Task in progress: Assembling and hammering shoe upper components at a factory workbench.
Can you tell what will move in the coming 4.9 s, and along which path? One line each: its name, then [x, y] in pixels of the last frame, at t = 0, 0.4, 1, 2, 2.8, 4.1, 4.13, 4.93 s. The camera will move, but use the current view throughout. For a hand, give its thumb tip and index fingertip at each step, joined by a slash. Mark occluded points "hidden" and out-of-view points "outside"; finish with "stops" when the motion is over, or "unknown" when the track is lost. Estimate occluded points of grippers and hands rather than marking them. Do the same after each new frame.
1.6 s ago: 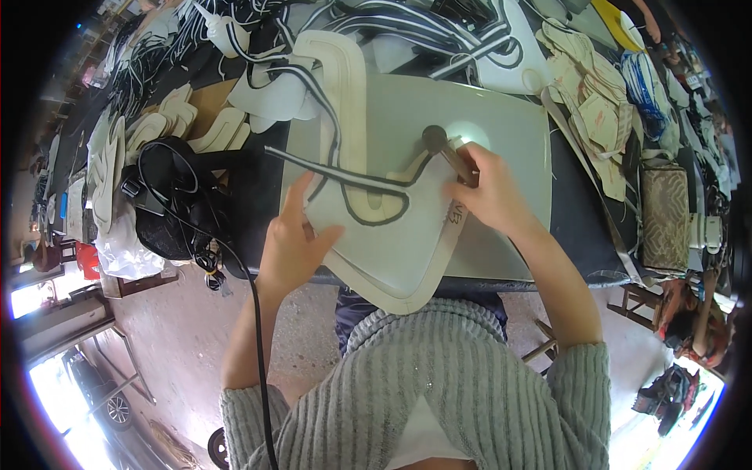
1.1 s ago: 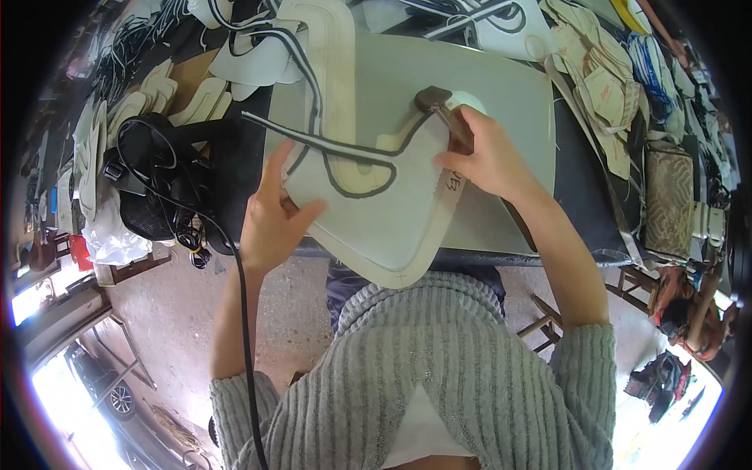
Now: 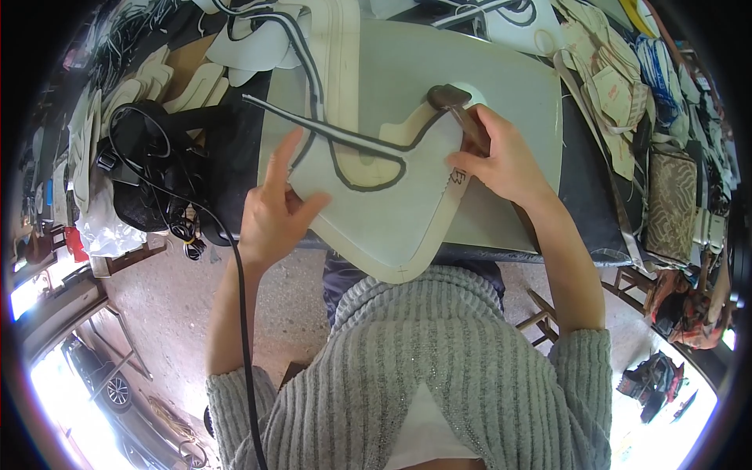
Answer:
wooden-handled hammer: [478, 136] [477, 138] [476, 136] [489, 118] [480, 126] [485, 124] [485, 124] [493, 128]
white shoe upper with black striped trim: [378, 214] [381, 213] [381, 213] [395, 207] [391, 205] [382, 207] [381, 209] [394, 213]
left hand: [317, 199]/[295, 134] [317, 200]/[297, 137] [319, 197]/[287, 135] [389, 244]/[396, 210] [384, 228]/[408, 198] [436, 218]/[454, 171] [436, 218]/[454, 172] [360, 225]/[357, 177]
right hand: [451, 159]/[462, 131] [450, 160]/[464, 135] [454, 159]/[461, 132] [458, 132]/[471, 112] [457, 137]/[473, 119] [476, 130]/[488, 121] [473, 129]/[487, 119] [452, 146]/[487, 124]

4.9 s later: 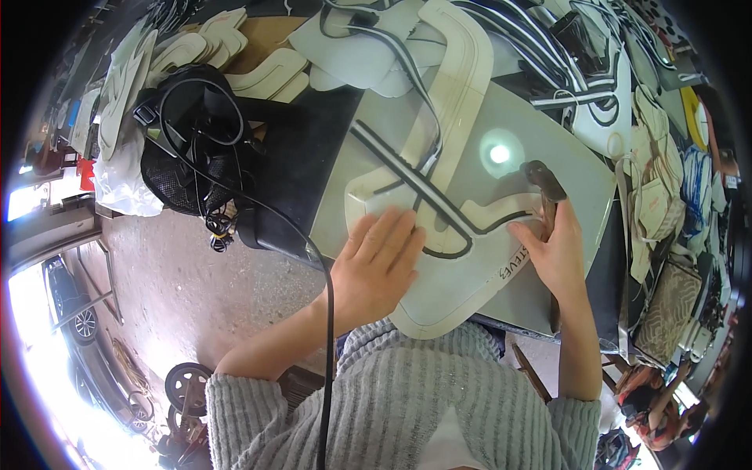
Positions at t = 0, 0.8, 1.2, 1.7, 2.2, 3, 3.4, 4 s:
wooden-handled hammer: [550, 219] [568, 241] [553, 239] [553, 237] [554, 234] [546, 238] stops
left hand: [404, 272]/[419, 231] [485, 226]/[496, 206] [497, 221]/[514, 195] [498, 217]/[511, 194] [494, 223]/[517, 220] [493, 228]/[508, 224] [493, 230]/[509, 225] [496, 224]/[510, 214]
right hand: [510, 224]/[545, 213] [556, 239]/[569, 244] [544, 241]/[556, 245] [546, 241]/[558, 245] [549, 238]/[563, 241] [540, 241]/[554, 246] stops

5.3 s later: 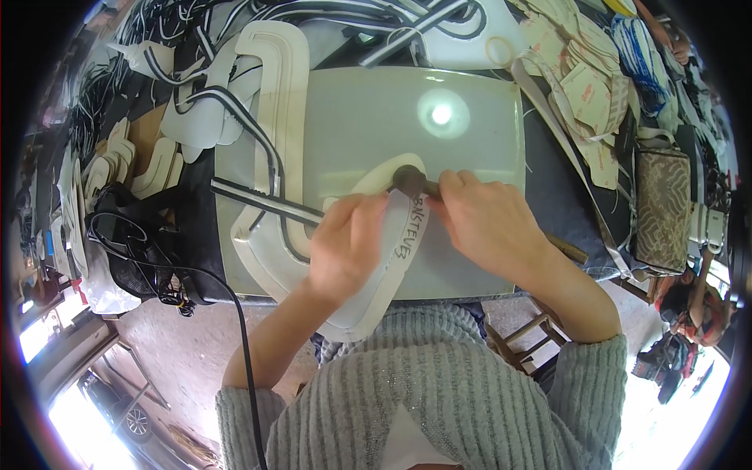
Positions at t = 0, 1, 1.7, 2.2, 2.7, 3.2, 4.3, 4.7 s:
wooden-handled hammer: [441, 193] [442, 198] [437, 205] [424, 205] [441, 209] [424, 212] [429, 218] [421, 227]
left hand: [377, 206]/[373, 200] [371, 217]/[369, 212] [369, 222]/[359, 205] [369, 223]/[370, 214] [357, 226]/[350, 212] [363, 228]/[362, 220] [358, 243]/[362, 228] [360, 247]/[366, 234]
right hand: [436, 202]/[459, 200] [431, 203]/[452, 204] [424, 210]/[446, 211] [411, 210]/[436, 207] [426, 216]/[449, 215] [410, 222]/[438, 218] [413, 227]/[442, 225] [402, 239]/[432, 232]

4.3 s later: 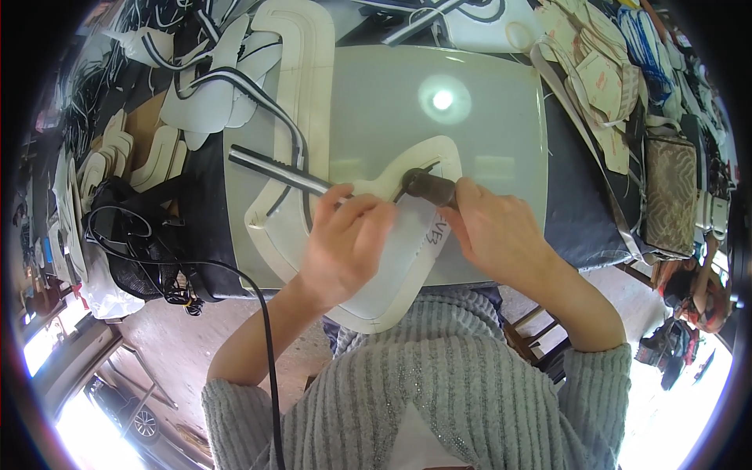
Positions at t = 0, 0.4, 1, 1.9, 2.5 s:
wooden-handled hammer: [456, 200] [449, 209] [449, 218] [436, 220] [437, 223]
left hand: [382, 228]/[389, 212] [384, 232]/[392, 218] [372, 236]/[387, 222] [357, 227]/[371, 218] [354, 209]/[357, 184]
right hand: [440, 210]/[469, 208] [431, 222]/[460, 215] [427, 225]/[458, 222] [421, 230]/[449, 223] [417, 232]/[448, 227]

